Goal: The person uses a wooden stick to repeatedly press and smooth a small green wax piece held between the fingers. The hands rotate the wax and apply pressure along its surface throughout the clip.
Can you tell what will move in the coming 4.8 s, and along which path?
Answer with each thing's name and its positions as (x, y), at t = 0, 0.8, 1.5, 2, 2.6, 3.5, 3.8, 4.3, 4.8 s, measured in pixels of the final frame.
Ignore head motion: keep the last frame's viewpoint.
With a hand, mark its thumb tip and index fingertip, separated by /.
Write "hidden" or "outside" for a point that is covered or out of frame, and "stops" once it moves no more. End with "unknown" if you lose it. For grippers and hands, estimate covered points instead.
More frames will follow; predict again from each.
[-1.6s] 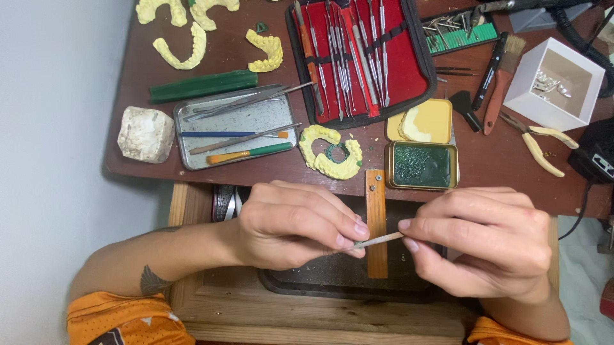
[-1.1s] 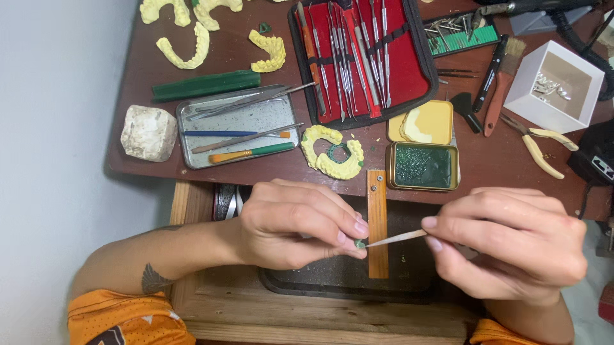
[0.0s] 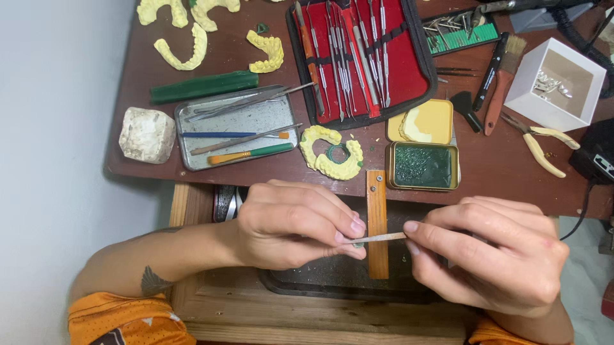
thin pointed stick-like file: (380, 239) (407, 226) (398, 229) (395, 231) (386, 227) (399, 224) (392, 228) (386, 229) (380, 228)
small green wax piece: (358, 244) (356, 237) (353, 225) stops
left hand: (359, 258)/(344, 242) (358, 253)/(343, 240) (354, 242)/(349, 232) (356, 240)/(341, 231) (359, 247)/(344, 231) (356, 240)/(345, 227) (356, 236)/(338, 220) (358, 240)/(341, 216) (361, 241)/(343, 219)
right hand: (408, 231)/(411, 230) (436, 216)/(443, 215) (429, 221)/(433, 219) (429, 215)/(432, 226) (419, 218)/(422, 223) (431, 221)/(434, 215) (424, 217)/(426, 224) (419, 218)/(424, 225) (413, 219)/(418, 225)

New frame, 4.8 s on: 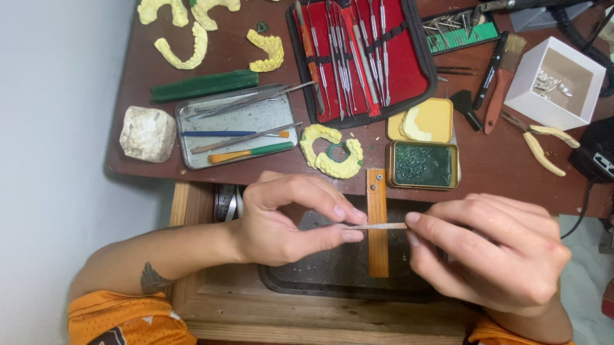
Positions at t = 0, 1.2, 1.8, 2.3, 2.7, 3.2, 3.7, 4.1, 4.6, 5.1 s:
thin pointed stick-like file: (379, 226) (375, 223) (371, 223) (374, 225) (397, 219) (398, 220) (390, 228) (374, 232) (373, 236) (393, 237)
small green wax piece: (349, 225) (356, 220) (357, 221) (357, 222) (358, 223) (355, 223) (351, 225) (353, 230) (355, 234) (357, 234)
left hand: (360, 238)/(341, 217) (359, 232)/(346, 208) (361, 237)/(347, 211) (362, 238)/(347, 213) (360, 235)/(346, 218) (357, 234)/(346, 226) (359, 242)/(339, 223) (362, 249)/(345, 226) (362, 254)/(349, 230) (360, 248)/(348, 228)
right hand: (411, 217)/(416, 223) (404, 218)/(411, 219) (402, 222)/(407, 220) (407, 222)/(410, 221) (432, 216)/(436, 215) (432, 211)/(435, 217) (427, 220)/(426, 223) (409, 225)/(409, 225) (406, 230)/(406, 228) (426, 227)/(427, 228)

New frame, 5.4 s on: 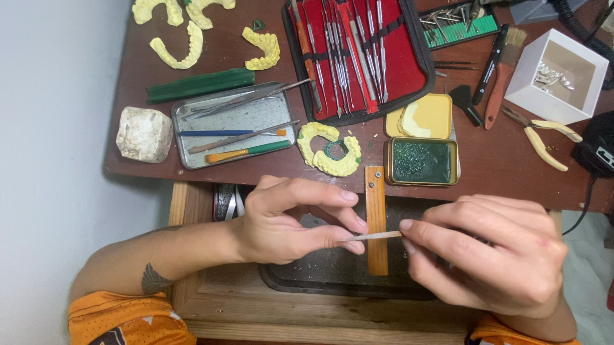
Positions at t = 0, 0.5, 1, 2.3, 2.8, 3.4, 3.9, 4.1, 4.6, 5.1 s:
thin pointed stick-like file: (374, 236) (365, 241) (367, 242) (372, 234) (366, 232) (400, 221) (400, 219) (396, 223) (370, 230) (371, 232)
left hand: (355, 242)/(350, 198) (361, 248)/(350, 199) (360, 245)/(350, 195) (361, 241)/(334, 190) (360, 245)/(330, 182) (357, 243)/(326, 177) (354, 228)/(349, 221) (357, 238)/(342, 226) (354, 239)/(339, 193) (364, 243)/(343, 196)
right hand: (407, 232)/(408, 230) (396, 239)/(400, 232) (397, 242)/(399, 232) (404, 232)/(410, 230) (394, 232)/(402, 227) (435, 210)/(438, 216) (435, 208)/(439, 214) (429, 211)/(433, 217) (400, 227)/(404, 223) (403, 227)/(407, 226)

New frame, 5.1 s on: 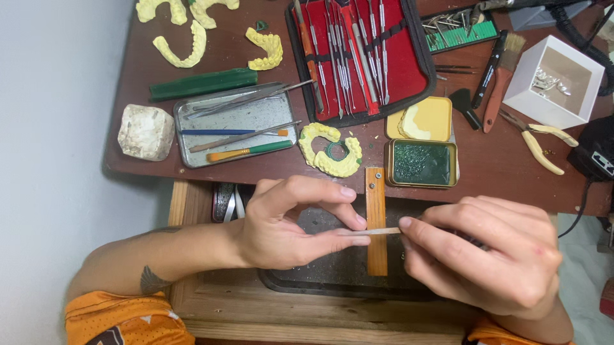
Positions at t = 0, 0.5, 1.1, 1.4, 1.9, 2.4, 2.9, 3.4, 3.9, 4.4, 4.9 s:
thin pointed stick-like file: (373, 232) (382, 233) (396, 224) (392, 228) (387, 230) (384, 225) (387, 229) (375, 229) (362, 235) (374, 236) (373, 233)
left hand: (367, 243)/(347, 195) (365, 242)/(345, 191) (366, 238)/(347, 186) (363, 232)/(349, 185) (367, 237)/(355, 196) (365, 243)/(352, 198) (361, 242)/(350, 199) (362, 244)/(346, 200) (368, 245)/(351, 206) stops
right hand: (405, 227)/(410, 226) (411, 224)/(415, 226) (430, 214)/(433, 223) (424, 217)/(428, 225) (418, 224)/(426, 228) (418, 213)/(420, 220) (418, 217)/(423, 223) (406, 224)/(410, 224) (393, 234)/(399, 228) (404, 236)/(417, 231) (403, 239)/(413, 230)

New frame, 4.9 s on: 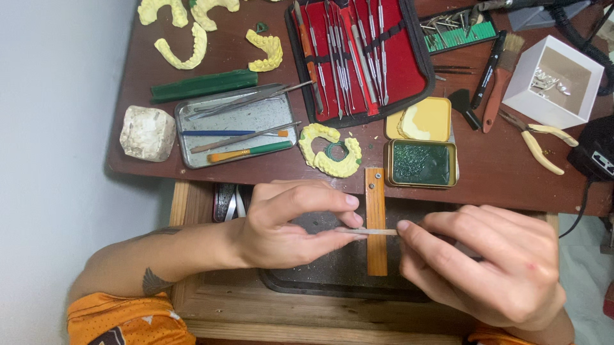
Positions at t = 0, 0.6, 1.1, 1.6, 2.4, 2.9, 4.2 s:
thin pointed stick-like file: (370, 232) (405, 214) (399, 215) (382, 225) (375, 228) (370, 227) (373, 232)
small green wax piece: hidden (359, 219) (357, 220) (356, 222) (356, 225) (354, 225) (349, 237)
left hand: (363, 233)/(351, 202) (359, 230)/(348, 192) (359, 233)/(348, 219) (357, 231)/(335, 223) (355, 233)/(325, 223) (357, 236)/(321, 222) (353, 257)/(336, 238)
right hand: (401, 238)/(410, 229) (441, 203)/(441, 210) (434, 204)/(435, 213) (414, 218)/(419, 224) (405, 220)/(411, 223) (398, 221)/(406, 222) (391, 220)/(395, 218)

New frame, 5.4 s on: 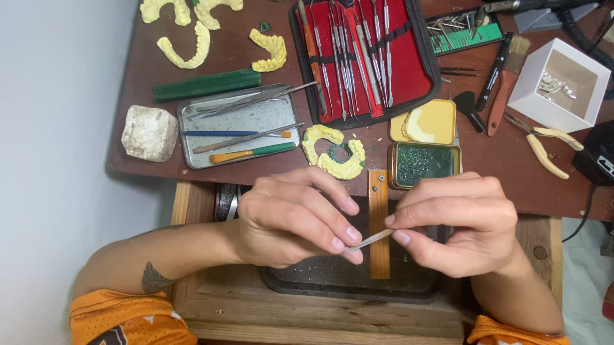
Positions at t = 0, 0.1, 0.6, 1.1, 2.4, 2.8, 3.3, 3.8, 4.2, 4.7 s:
thin pointed stick-like file: (372, 240) (375, 239) (398, 234) (394, 225) (379, 226) (386, 229) (378, 230) (375, 229) (404, 216) (388, 230)
small green wax piece: (350, 248) (351, 249) (352, 244) (351, 242) (355, 233) (357, 233) (354, 231) (356, 233) (357, 218) (357, 226)
left hand: (353, 261)/(340, 248) (353, 262)/(342, 249) (355, 263)/(342, 246) (359, 259)/(339, 244) (362, 250)/(341, 202) (364, 250)/(342, 196) (363, 248)/(341, 199) (365, 249)/(343, 207) (359, 241)/(352, 224) (361, 243)/(343, 216)
right hand: (393, 229)/(394, 222) (397, 227)/(399, 221) (418, 220)/(420, 215) (415, 212)/(419, 211) (406, 224)/(412, 222) (417, 220)/(423, 226) (407, 231)/(413, 224) (403, 227)/(408, 224) (441, 210)/(442, 212) (421, 217)/(424, 225)

